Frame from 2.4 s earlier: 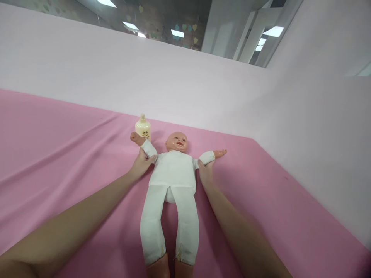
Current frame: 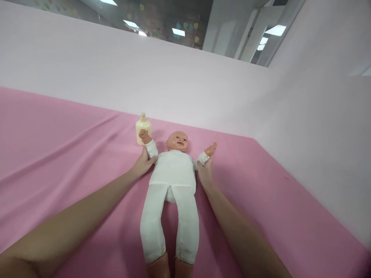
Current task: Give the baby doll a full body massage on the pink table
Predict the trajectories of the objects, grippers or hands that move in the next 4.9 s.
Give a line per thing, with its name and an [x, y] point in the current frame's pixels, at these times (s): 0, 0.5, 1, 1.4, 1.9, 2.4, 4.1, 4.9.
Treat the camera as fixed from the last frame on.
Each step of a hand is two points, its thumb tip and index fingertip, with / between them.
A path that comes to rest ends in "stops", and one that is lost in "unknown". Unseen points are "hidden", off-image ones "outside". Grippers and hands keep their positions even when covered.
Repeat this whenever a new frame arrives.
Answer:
left hand: [157, 155]/[153, 146] [157, 159]/[161, 148] [158, 156]/[154, 144] [157, 155]/[154, 145] [156, 159]/[160, 145] [156, 155]/[156, 146] [151, 150]/[150, 144] [151, 149]/[150, 144]

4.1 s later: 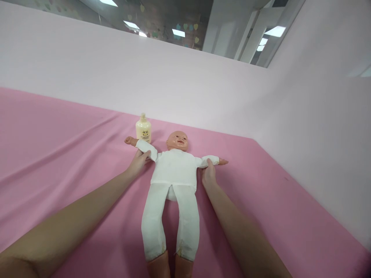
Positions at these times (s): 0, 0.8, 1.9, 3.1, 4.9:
left hand: [151, 150]/[150, 144] [152, 149]/[150, 144] [159, 161]/[163, 151] [158, 154]/[157, 151] [150, 148]/[150, 144]

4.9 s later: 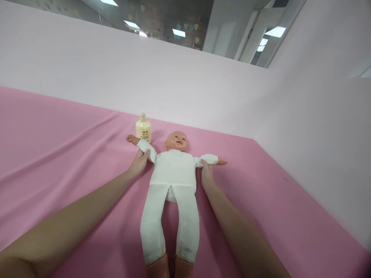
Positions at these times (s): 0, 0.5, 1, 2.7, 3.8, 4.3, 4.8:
left hand: [149, 148]/[150, 144] [161, 159]/[167, 151] [162, 158]/[165, 148] [155, 156]/[156, 150] unknown

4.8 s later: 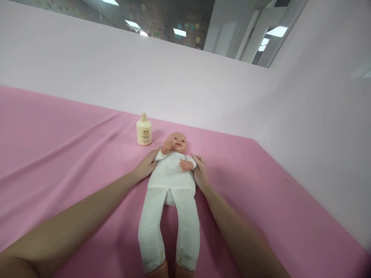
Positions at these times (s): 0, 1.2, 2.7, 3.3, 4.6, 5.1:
left hand: [158, 160]/[164, 149] [158, 155]/[158, 147] [154, 160]/[155, 157] [156, 154]/[155, 147] [158, 157]/[156, 145] [158, 159]/[158, 153]
right hand: [194, 164]/[189, 154] [198, 159]/[198, 156] [196, 165]/[198, 157] [198, 159]/[201, 152] [196, 164]/[197, 152] [196, 164]/[196, 156]

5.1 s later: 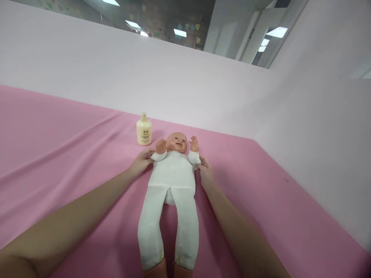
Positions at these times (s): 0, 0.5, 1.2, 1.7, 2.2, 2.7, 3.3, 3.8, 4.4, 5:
left hand: [158, 159]/[157, 153] [157, 158]/[156, 154] [158, 155]/[157, 146] [158, 156]/[156, 146] [157, 161]/[158, 154] [157, 157]/[156, 151] [157, 155]/[156, 150] [156, 155]/[157, 151] [159, 158]/[159, 146] [158, 156]/[157, 148]

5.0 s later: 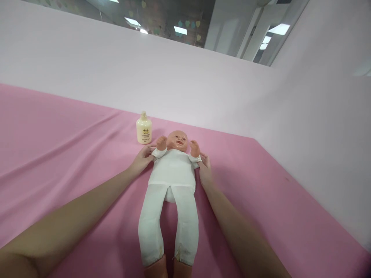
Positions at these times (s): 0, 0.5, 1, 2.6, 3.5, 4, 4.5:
left hand: [158, 155]/[157, 146] [157, 153]/[159, 147] [157, 155]/[160, 155] [159, 155]/[159, 151] [158, 155]/[156, 145] [158, 156]/[156, 144] [156, 158]/[151, 155]

